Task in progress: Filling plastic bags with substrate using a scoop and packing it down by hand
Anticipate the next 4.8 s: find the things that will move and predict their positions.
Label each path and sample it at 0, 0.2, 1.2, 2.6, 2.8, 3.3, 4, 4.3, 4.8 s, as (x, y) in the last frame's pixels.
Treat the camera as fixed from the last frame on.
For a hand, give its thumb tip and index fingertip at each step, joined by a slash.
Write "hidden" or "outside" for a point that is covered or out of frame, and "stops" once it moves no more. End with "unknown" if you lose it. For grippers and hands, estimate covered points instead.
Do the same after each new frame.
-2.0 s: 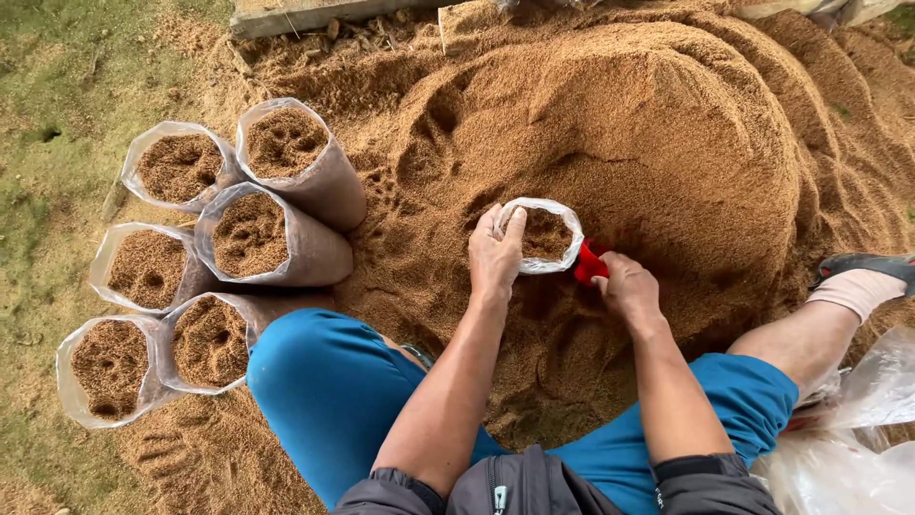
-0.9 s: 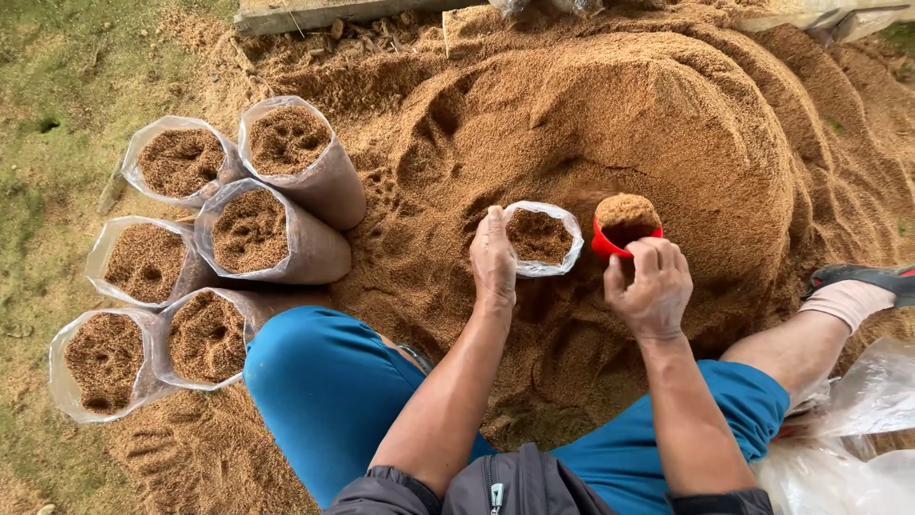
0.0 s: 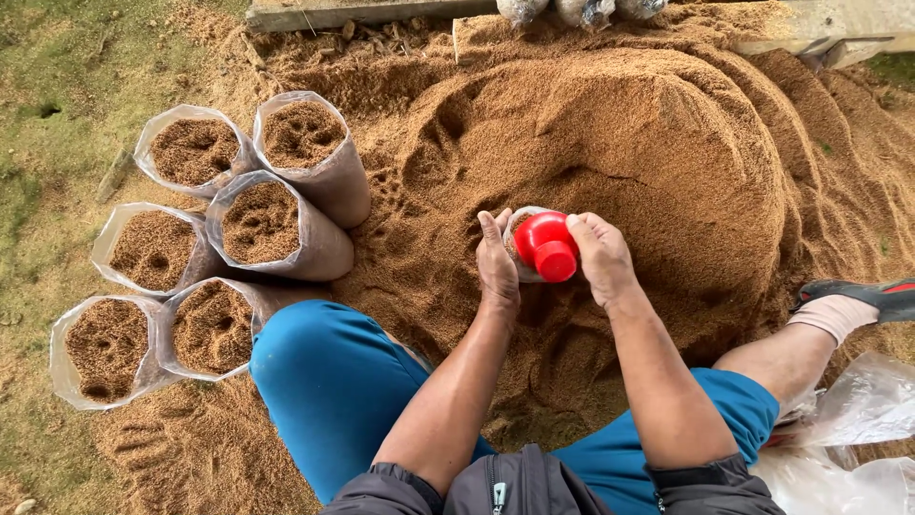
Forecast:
red plastic scoop: (546, 243) (583, 231) (597, 274) (597, 274) (597, 274) (597, 274) (597, 274) (597, 274) (616, 279)
clear plastic bag of substrate: (523, 240) (537, 243) (544, 245) (545, 233) stops
left hand: (480, 212)/(511, 209) (520, 212)/(514, 212) (506, 218)/(515, 210) (515, 216)/(519, 208) (496, 211)/(513, 205) (509, 234)/(508, 223) (500, 232)/(501, 222) (479, 220)/(500, 218) (479, 213)/(503, 215)
right hand: (571, 218)/(562, 229) (617, 202)/(599, 222) (570, 243)/(572, 234) (547, 258)/(544, 258) (554, 258)/(547, 261) (530, 262)/(524, 244) (531, 269)/(540, 255) (602, 257)/(604, 248) (618, 285)/(624, 279)

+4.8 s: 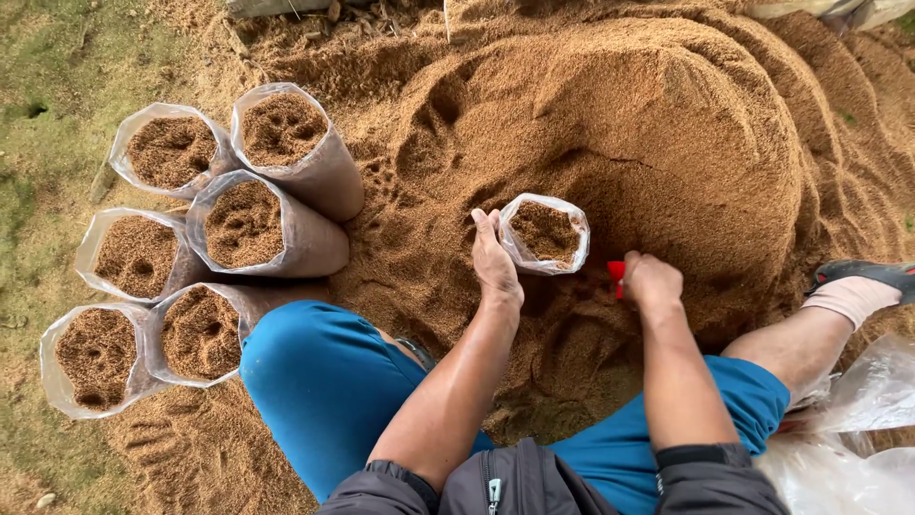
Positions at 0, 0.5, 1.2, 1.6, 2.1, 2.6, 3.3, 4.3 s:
red plastic scoop: (618, 276) (626, 223) (614, 259) (527, 294) (545, 255) (601, 256) (585, 284) (585, 284)
left hand: (472, 212)/(499, 211) (475, 208)/(502, 208) (475, 212)/(507, 206) (473, 214)/(508, 206) (485, 211)/(501, 204) (540, 241)/(507, 203) (547, 232)/(513, 202) (526, 218)/(520, 201)
right hand: (622, 275)/(628, 268) (629, 237)/(629, 239) (608, 272)/(634, 270) (572, 253)/(590, 264) (626, 192)/(605, 209) (637, 245)/(626, 252) (581, 237)/(582, 227) (542, 263)/(541, 248)

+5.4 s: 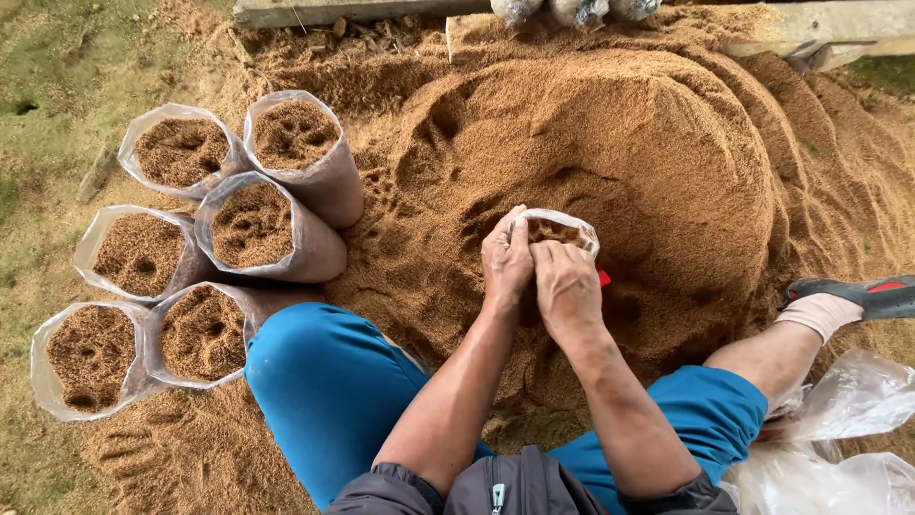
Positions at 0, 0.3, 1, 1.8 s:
left hand: (518, 223)/(526, 212) (516, 224)/(524, 212) (539, 235)/(499, 206) (541, 214)/(499, 204)
right hand: (543, 260)/(537, 246) (548, 269)/(547, 270) (611, 262)/(615, 253) (666, 266)/(673, 270)

